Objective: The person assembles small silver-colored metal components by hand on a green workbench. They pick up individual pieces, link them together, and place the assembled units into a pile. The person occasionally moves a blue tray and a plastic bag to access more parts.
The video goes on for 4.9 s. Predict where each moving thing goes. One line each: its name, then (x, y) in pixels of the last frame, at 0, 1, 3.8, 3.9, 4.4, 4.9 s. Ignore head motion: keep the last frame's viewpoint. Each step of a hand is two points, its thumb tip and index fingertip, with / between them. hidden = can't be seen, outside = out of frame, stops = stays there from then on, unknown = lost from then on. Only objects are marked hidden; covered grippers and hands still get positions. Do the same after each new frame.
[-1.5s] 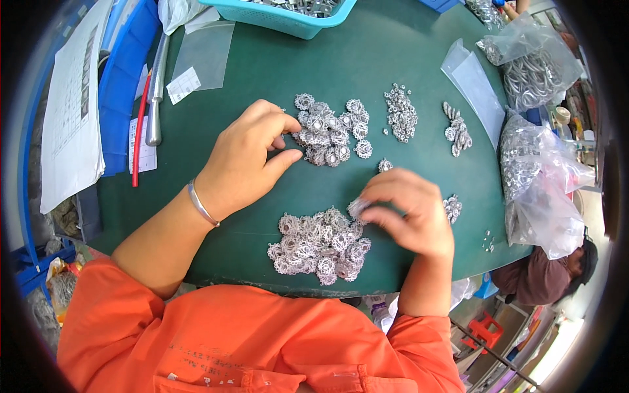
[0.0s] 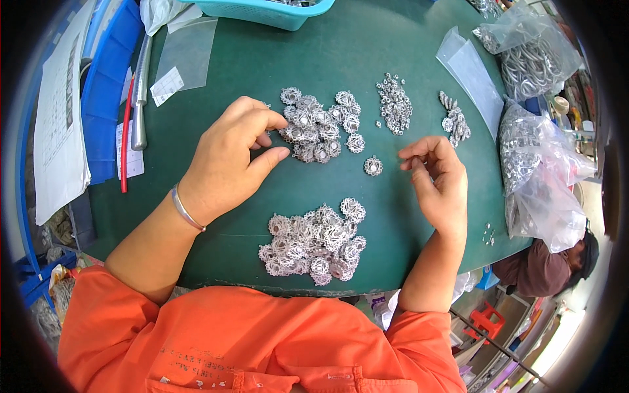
round silver filigree pendant: (355, 143) (355, 143) (361, 171) (361, 172) (361, 172) (368, 210)
right hand: (417, 164)/(412, 154) (399, 167)/(398, 163) (368, 184)/(375, 159) (368, 183)/(376, 159) (369, 183)/(376, 162) (388, 168)/(391, 159)

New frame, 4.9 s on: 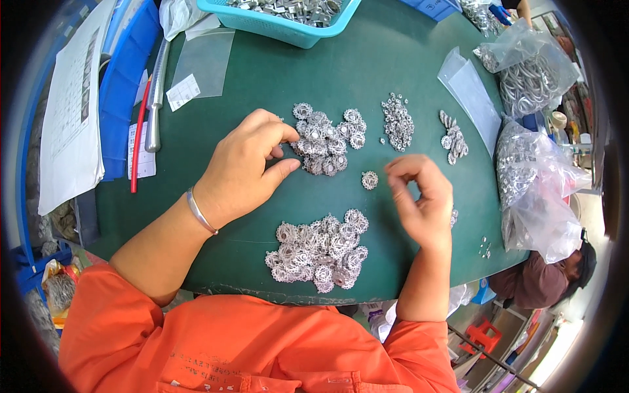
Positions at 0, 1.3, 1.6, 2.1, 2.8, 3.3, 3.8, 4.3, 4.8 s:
round silver filigree pendant: (357, 140) (357, 140) (365, 166) (365, 168) (367, 172) (366, 172) (367, 178) hidden hidden
round silver filigree pendant: hidden (341, 162) (341, 162) (341, 162) (341, 162) (341, 162) (341, 162) (342, 160) (367, 168)
left hand: (288, 165)/(294, 141) (305, 171)/(312, 149) (293, 157)/(304, 140) stops
right hand: (390, 182)/(393, 173) (386, 204)/(383, 198) (369, 174)/(373, 159) (383, 181)/(383, 156) (375, 185)/(375, 156) (375, 174)/(380, 157) (391, 171)/(391, 160) (349, 177)/(349, 164) (375, 178)/(381, 156)

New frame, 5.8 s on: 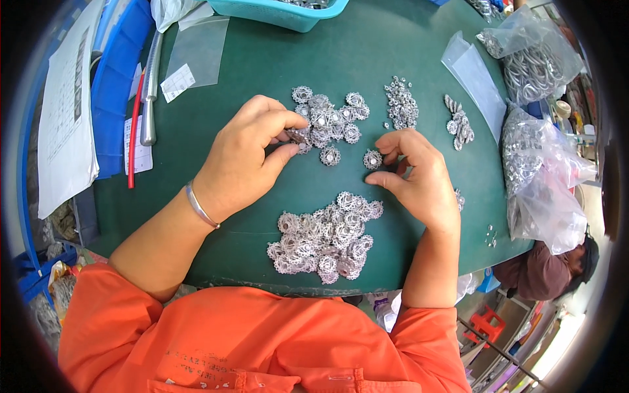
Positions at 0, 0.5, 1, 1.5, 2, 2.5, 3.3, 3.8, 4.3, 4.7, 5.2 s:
round silver filigree pendant: (330, 156) (330, 156) (330, 156) (330, 156) (330, 156) (330, 156) (334, 156) (354, 165) (356, 173) (362, 159) (373, 156)
right hand: (379, 172)/(382, 148) (382, 175)/(386, 147) (381, 174)/(386, 147) (385, 176)/(388, 150) (381, 170)/(385, 150) (385, 163)/(391, 147) (345, 169)/(342, 152) (360, 178)/(363, 149) (362, 187)/(367, 150) (389, 163)/(387, 148) (374, 168)/(375, 148)

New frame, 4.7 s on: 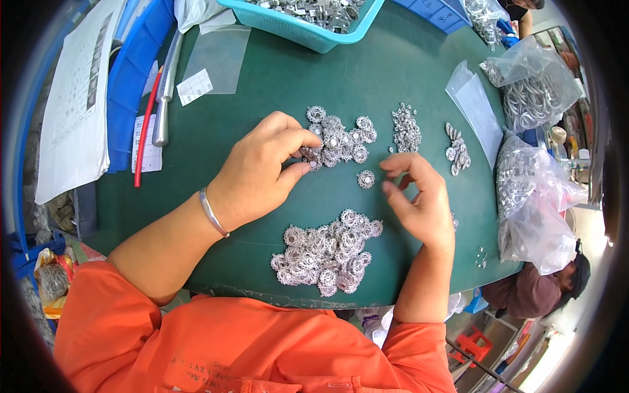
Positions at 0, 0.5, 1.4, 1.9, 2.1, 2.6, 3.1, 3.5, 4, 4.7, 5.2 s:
round silver filigree pendant: (360, 154) (360, 154) (360, 154) (375, 170) (374, 173) (374, 175) (375, 175) (374, 174) (373, 175) hidden hidden
left hand: (300, 167)/(316, 145) (300, 165)/(315, 144) (302, 165)/(316, 144) (301, 165)/(316, 144) (298, 166)/(314, 145) (298, 166)/(315, 145) (297, 166)/(314, 145) (298, 165)/(315, 145) (299, 166)/(314, 147) (325, 167)/(333, 121) (332, 150)/(337, 141)
right hand: (391, 184)/(390, 170) (376, 188)/(379, 169) (366, 173)/(367, 162) (387, 177)/(388, 159) (386, 179)/(387, 161) (383, 188)/(385, 156) (388, 184)/(388, 156) (379, 185)/(386, 154) (394, 177)/(393, 170) (357, 197)/(351, 182) (358, 162)/(365, 152)

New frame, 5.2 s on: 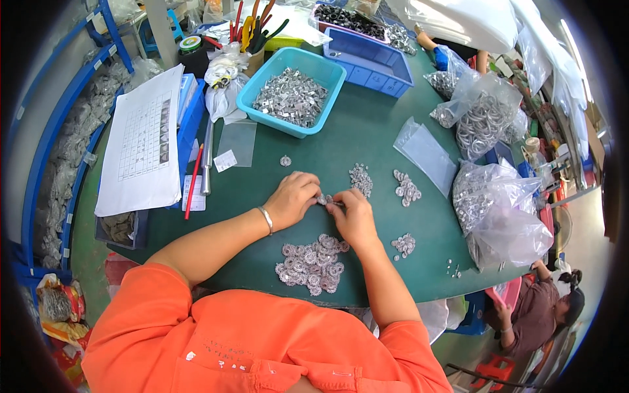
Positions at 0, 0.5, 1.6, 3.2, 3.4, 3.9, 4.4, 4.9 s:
round silver filigree pendant: (327, 199) (348, 221) (341, 228) (315, 230) (308, 242) hidden hidden hidden
round silver filigree pendant: hidden (339, 197) (339, 197) (339, 197) (335, 200) (338, 212) stops
left hand: (315, 201)/(317, 194) (323, 202)/(328, 197) (332, 227)/(338, 218) (312, 232)/(311, 230) (302, 243)/(303, 240) (276, 212)/(276, 210) stops
right hand: (333, 207)/(337, 199) (357, 219)/(358, 216) (337, 237)/(359, 217) (349, 209)/(349, 202) (343, 203)/(343, 199) (355, 216)/(354, 200) (347, 216)/(353, 199) (362, 214)/(364, 209)

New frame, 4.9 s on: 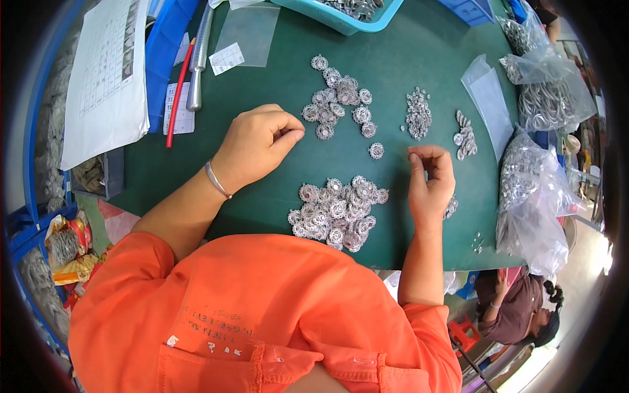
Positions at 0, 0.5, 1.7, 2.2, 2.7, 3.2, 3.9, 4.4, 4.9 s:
round silver filigree pendant: (376, 150) (358, 180) hidden hidden hidden hidden hidden hidden hidden
round silver filigree pendant: (369, 129) (369, 129) (369, 129) (371, 147) (378, 150) hidden hidden hidden hidden
round silver filigree pendant: (362, 115) (362, 115) (362, 115) (362, 115) (362, 115) (370, 112) (368, 138) (368, 145) (373, 151)
right hand: (409, 156)/(413, 151) (366, 177)/(372, 170) (391, 160)/(401, 149) (371, 161)/(387, 144) (374, 164)/(387, 151) (376, 122)/(380, 113) (368, 150)/(374, 137) (389, 152)/(393, 143) (375, 153)/(380, 144)

